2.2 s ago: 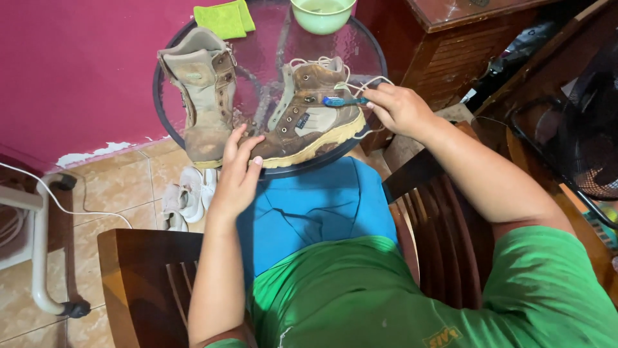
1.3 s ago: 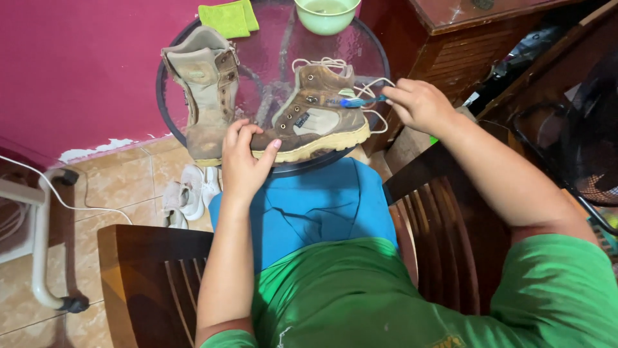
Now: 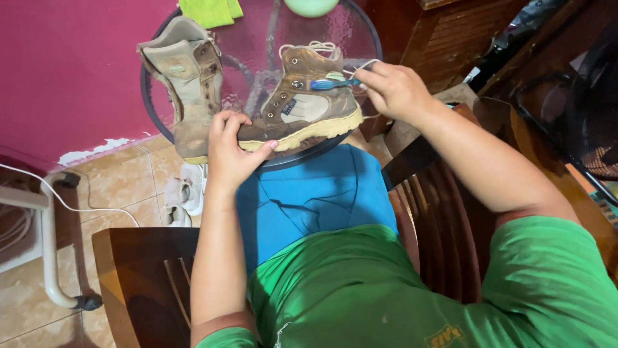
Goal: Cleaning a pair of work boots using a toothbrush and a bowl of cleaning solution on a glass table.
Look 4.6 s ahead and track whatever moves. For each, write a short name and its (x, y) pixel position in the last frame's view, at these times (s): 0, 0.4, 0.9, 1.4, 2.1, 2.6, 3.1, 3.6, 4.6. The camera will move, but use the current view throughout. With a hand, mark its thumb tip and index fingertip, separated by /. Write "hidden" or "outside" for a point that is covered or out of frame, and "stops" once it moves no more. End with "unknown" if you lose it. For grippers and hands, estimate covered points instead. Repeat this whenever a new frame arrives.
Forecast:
blue toothbrush: (343, 83) (353, 78) (353, 108) (372, 97) (360, 91) outside hidden hidden (362, 78)
brown work boot with yellow sole: (300, 103) (300, 105) (300, 109) (298, 104) (296, 99) (283, 92) (284, 93) (285, 91) (296, 88)
left hand: (274, 142)/(250, 125) (273, 145)/(250, 127) (274, 150)/(249, 129) (273, 146)/(249, 127) (274, 141)/(247, 124) (270, 136)/(238, 121) (275, 137)/(244, 121) (276, 136)/(243, 120) (273, 130)/(248, 114)
right hand: (367, 83)/(356, 75) (370, 81)/(360, 74) (371, 105)/(364, 98) (393, 93)/(384, 86) (380, 89)/(373, 82) outside unknown

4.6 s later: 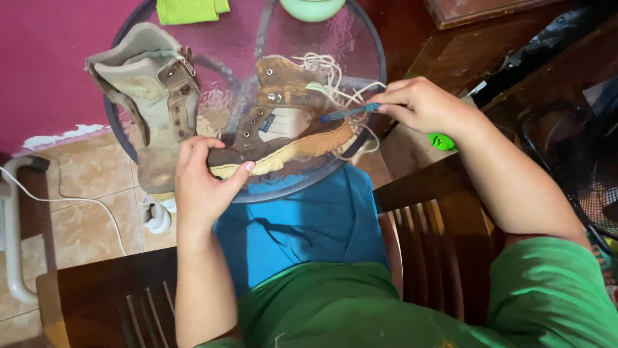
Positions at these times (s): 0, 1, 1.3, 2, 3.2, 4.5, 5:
blue toothbrush: (358, 110) (329, 129) (364, 112) (335, 135) (348, 115) (338, 120) (319, 131)
brown work boot with yellow sole: (280, 118) (285, 135) stops
left hand: (250, 167)/(221, 147) (256, 179)/(227, 162) (257, 182)/(227, 166) (260, 186)/(227, 169) (258, 184)/(227, 166) (265, 188)/(234, 172) (265, 190)/(234, 172)
right hand: (376, 110)/(367, 109) (347, 122)/(348, 117) (375, 110)/(371, 107) (351, 130)/(348, 125) (361, 113)/(362, 114) (351, 118)/(359, 118) (336, 133)/(346, 128)

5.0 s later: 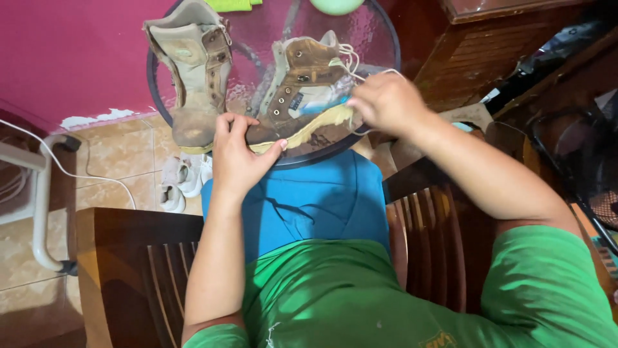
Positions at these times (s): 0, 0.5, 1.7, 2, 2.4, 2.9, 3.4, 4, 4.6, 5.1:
blue toothbrush: (334, 102) (323, 108) (335, 82) (328, 84) (339, 79) (359, 79) (357, 77) (335, 95) (311, 114) (315, 106)
right hand: (350, 104)/(358, 101) (342, 105)/(352, 102) (349, 90)/(361, 88) (342, 96)/(356, 96) (354, 85)/(369, 86) (372, 81)/(380, 86) (367, 79)/(376, 76) (349, 96)/(362, 94) (327, 108)/(339, 106) (335, 107)/(347, 105)

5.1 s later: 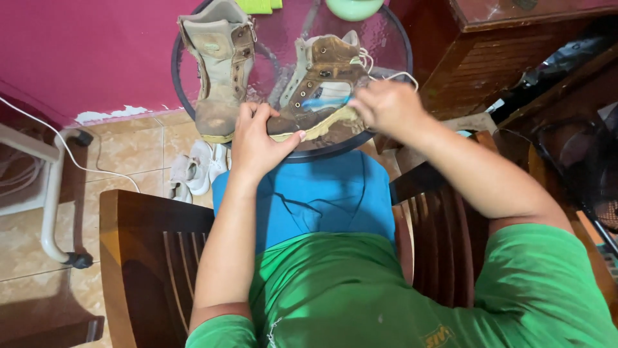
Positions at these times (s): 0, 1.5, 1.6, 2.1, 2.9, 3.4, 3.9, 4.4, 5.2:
blue toothbrush: (333, 102) (342, 101) (365, 93) (357, 100) (329, 102) (337, 87) (336, 86) (350, 107) (378, 78)
right hand: (353, 103)/(364, 101) (360, 101)/(373, 99) (377, 93)/(389, 90) (371, 100)/(384, 97) (346, 96)/(361, 93) (354, 86)/(361, 84) (354, 87)/(366, 87) (364, 103)/(378, 104) (387, 80)/(398, 83)

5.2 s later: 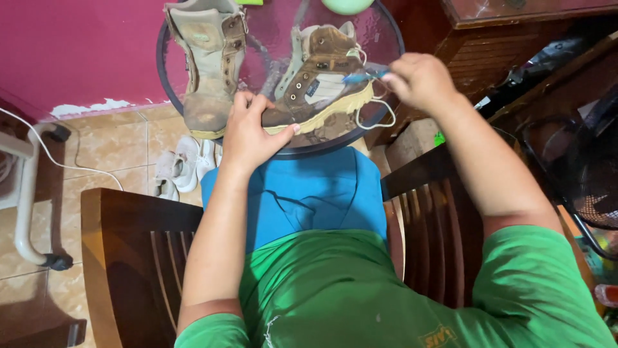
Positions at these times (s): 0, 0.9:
blue toothbrush: (374, 75) (404, 61)
left hand: (294, 128)/(271, 113) (284, 127)/(273, 95)
right hand: (383, 77)/(393, 81) (409, 62)/(413, 63)

